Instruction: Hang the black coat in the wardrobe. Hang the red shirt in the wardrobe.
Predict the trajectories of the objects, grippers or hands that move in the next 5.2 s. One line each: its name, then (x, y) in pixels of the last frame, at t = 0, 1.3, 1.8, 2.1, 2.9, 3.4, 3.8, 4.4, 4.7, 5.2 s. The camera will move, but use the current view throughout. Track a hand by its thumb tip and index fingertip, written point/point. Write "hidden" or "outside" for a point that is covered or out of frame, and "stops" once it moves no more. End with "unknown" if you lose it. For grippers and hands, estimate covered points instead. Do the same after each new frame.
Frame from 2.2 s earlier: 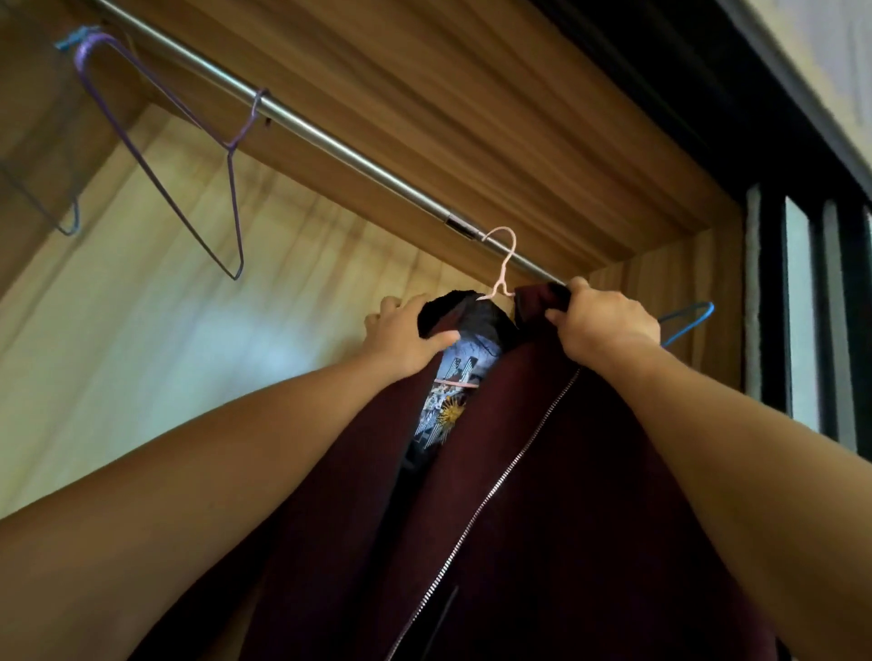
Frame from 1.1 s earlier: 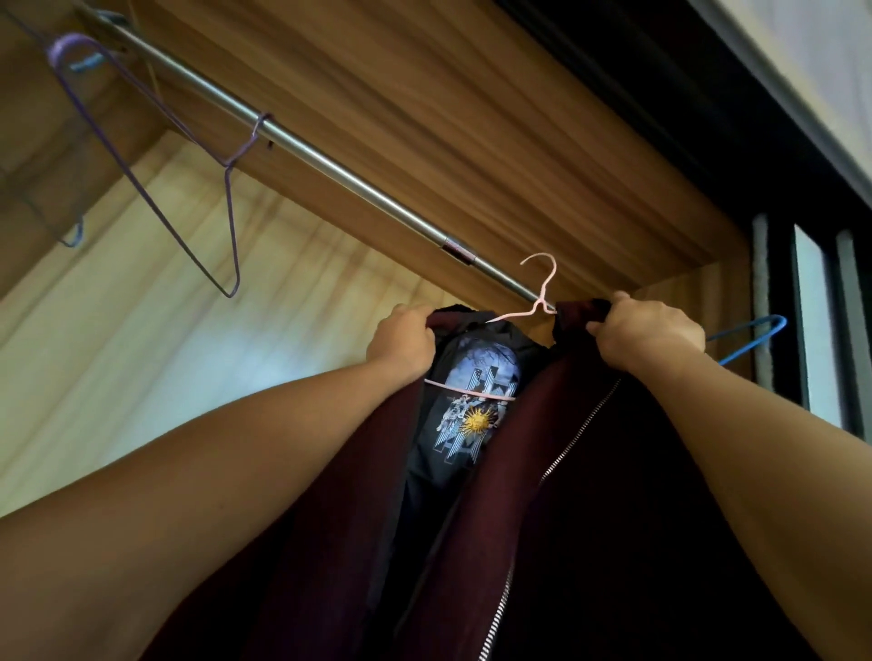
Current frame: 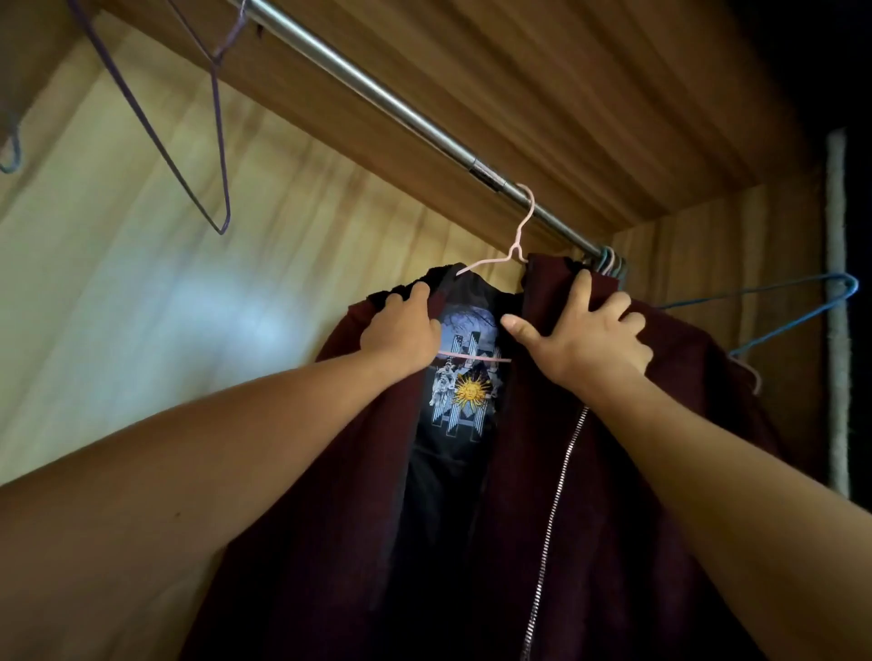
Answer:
maroon coat with black collar: (497, 477) (438, 468) (471, 478) (493, 476) (481, 481) (480, 522) (481, 538) (477, 530) stops
left hand: (426, 318)/(419, 297) (439, 214)/(449, 215) (441, 337)/(434, 315) (467, 355)/(460, 341) (451, 388)/(414, 343) (449, 434)/(418, 350) (399, 526)/(376, 489) outside outside unknown
right hand: (512, 319)/(588, 274) (462, 364)/(456, 344) (566, 384)/(616, 320) (575, 363)/(587, 334) (500, 410)/(582, 357) (509, 468)/(558, 397) (460, 599)/(478, 591) outside outside unknown

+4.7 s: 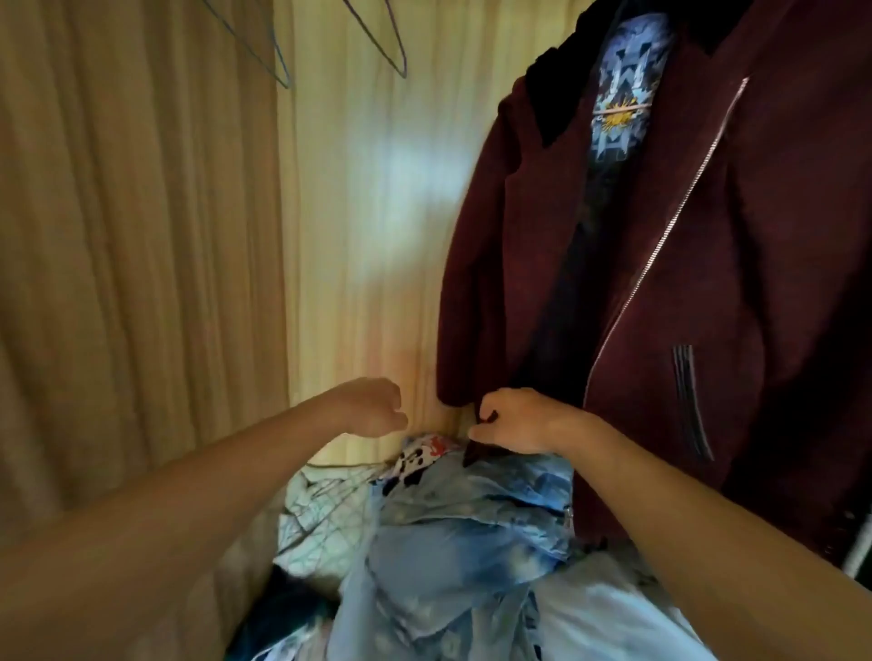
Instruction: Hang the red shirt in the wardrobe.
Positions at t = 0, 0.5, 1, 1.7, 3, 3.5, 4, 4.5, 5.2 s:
left hand: (409, 414)/(398, 400) outside unknown
right hand: (467, 432)/(487, 435) outside unknown

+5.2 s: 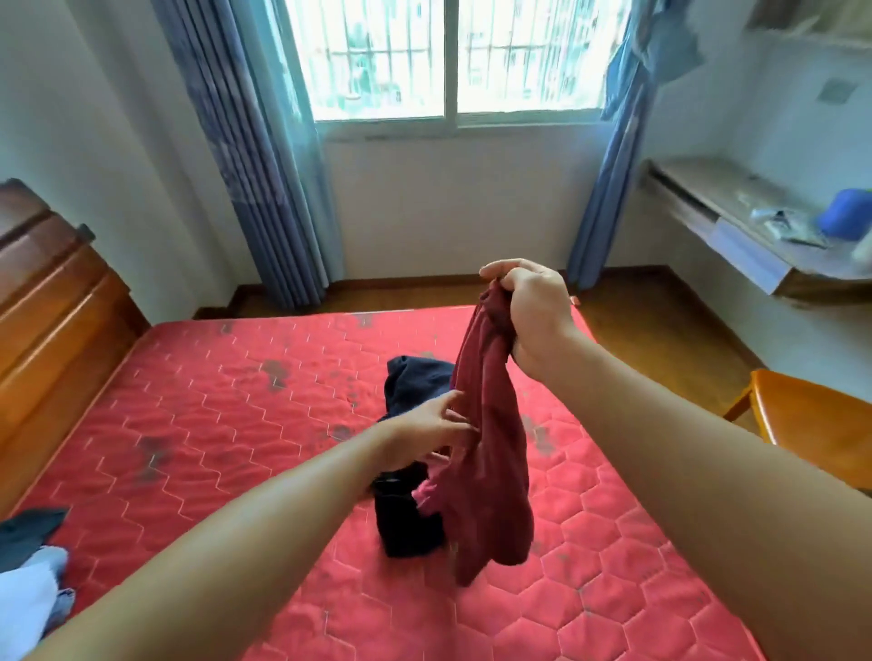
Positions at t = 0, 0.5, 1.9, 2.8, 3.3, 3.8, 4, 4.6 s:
red shirt: (488, 443) (513, 421) (421, 413) (420, 433) (428, 419) (419, 404) (382, 416) (368, 423)
left hand: (478, 431)/(480, 410) (482, 406)/(502, 411) (391, 82)/(401, 102) (316, 243)/(313, 248) (259, 233)/(253, 228) (295, 114)/(296, 155) (306, 112)/(327, 149) (215, 81)/(303, 15)
right hand: (505, 293)/(479, 277) (616, 147)/(582, 104) (438, 247)/(467, 208) (600, 64)/(585, 75) (686, 60)/(654, 97) (559, 208)/(553, 211) (409, 218)/(399, 216) (333, 294)/(304, 244)

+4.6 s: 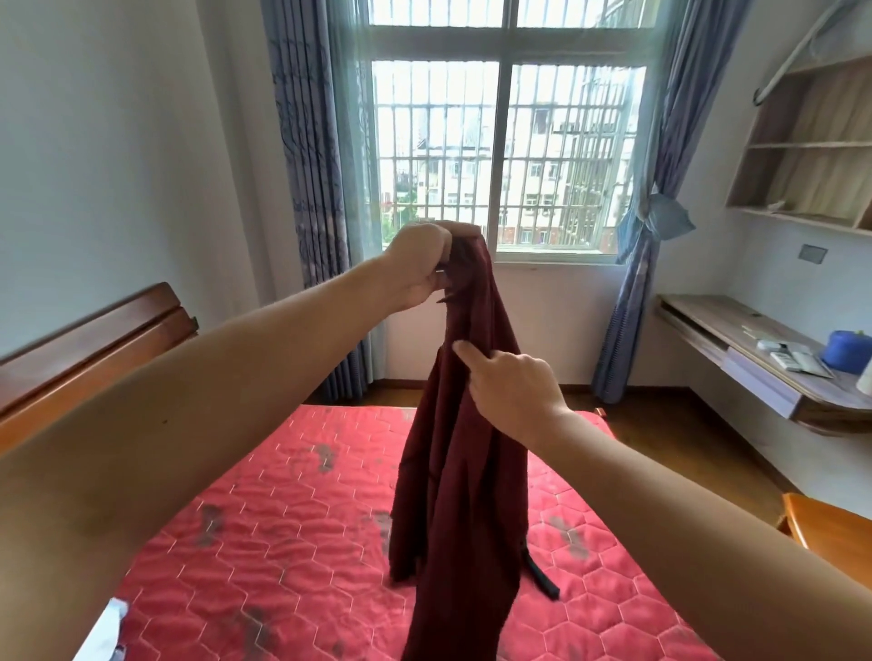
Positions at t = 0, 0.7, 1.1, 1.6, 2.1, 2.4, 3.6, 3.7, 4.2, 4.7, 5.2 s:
red shirt: (463, 463) (474, 422) (491, 439) (442, 482) (454, 453) (474, 442) (455, 473) (445, 482) (356, 513) outside hidden
left hand: (441, 271)/(480, 246) (466, 251)/(487, 260) (515, 247)/(532, 260) (384, 299)/(408, 313) (411, 303)/(430, 322) (453, 260)/(469, 270) (423, 330)/(423, 326) (386, 316)/(394, 316) (214, 380)/(226, 389) outside unknown
right hand: (470, 368)/(456, 341) (495, 352)/(482, 347) unknown

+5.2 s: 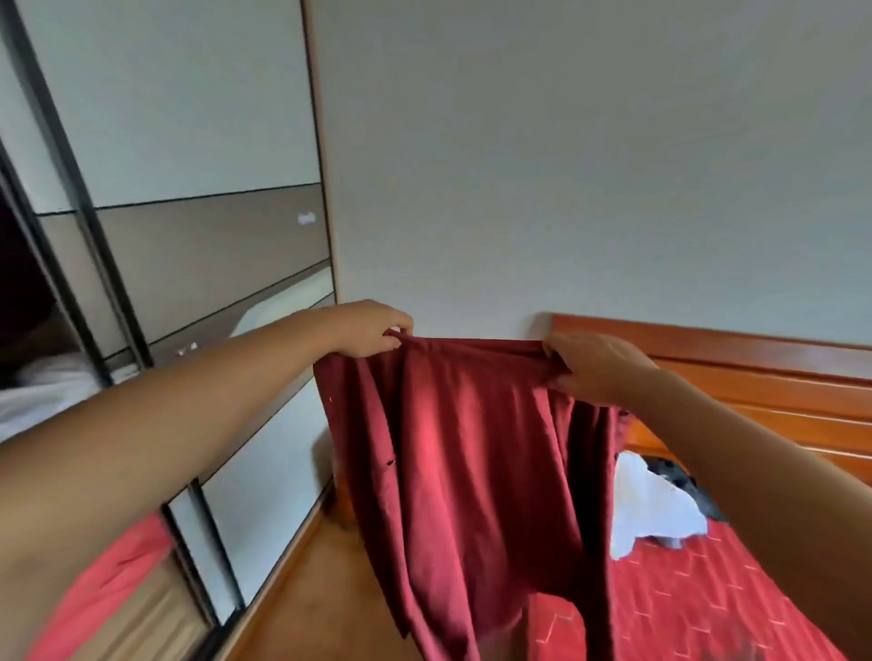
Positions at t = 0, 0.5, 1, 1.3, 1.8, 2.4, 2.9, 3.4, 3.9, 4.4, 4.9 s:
red shirt: (477, 477) (128, 563) outside outside outside outside outside outside stops
left hand: (397, 346)/(403, 342) outside outside outside outside outside outside outside outside unknown
right hand: (550, 381)/(552, 359) (239, 365)/(242, 360) outside outside outside outside outside outside outside outside outside

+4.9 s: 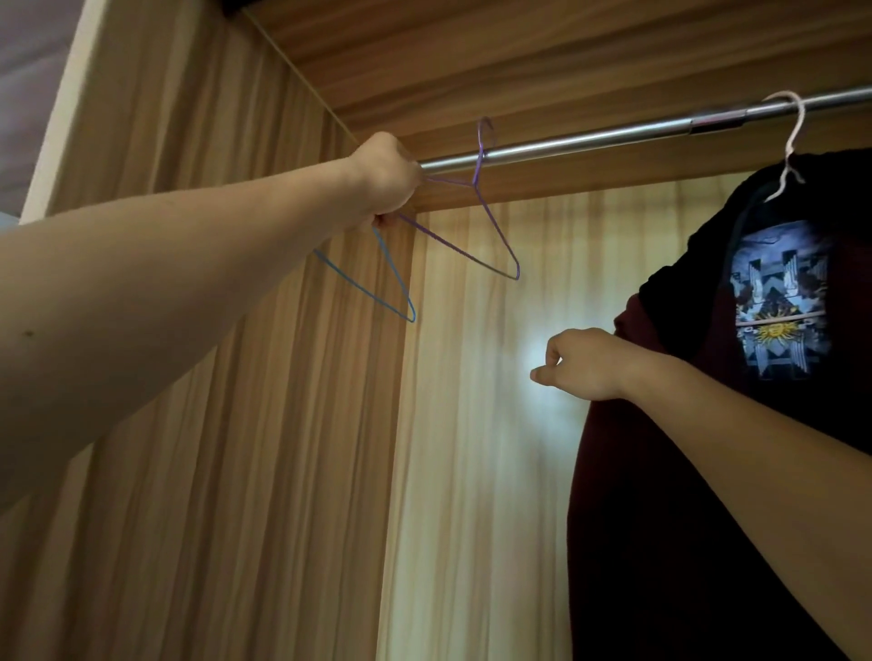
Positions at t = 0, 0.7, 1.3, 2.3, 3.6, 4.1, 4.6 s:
red shirt: outside outside outside outside outside outside (443, 561)
purple hanger: (463, 218) (434, 422) (499, 654) outside outside (496, 552) (492, 411)
left hand: (409, 174)/(416, 189) (376, 481)/(393, 452) (463, 636)/(468, 594) outside outside (479, 494)/(483, 510) (445, 395)/(478, 364)
right hand: (532, 370)/(559, 375) (435, 357)/(450, 370) (492, 608)/(485, 600) outside (550, 621)/outside (499, 518)/(529, 545) (508, 411)/(538, 429)

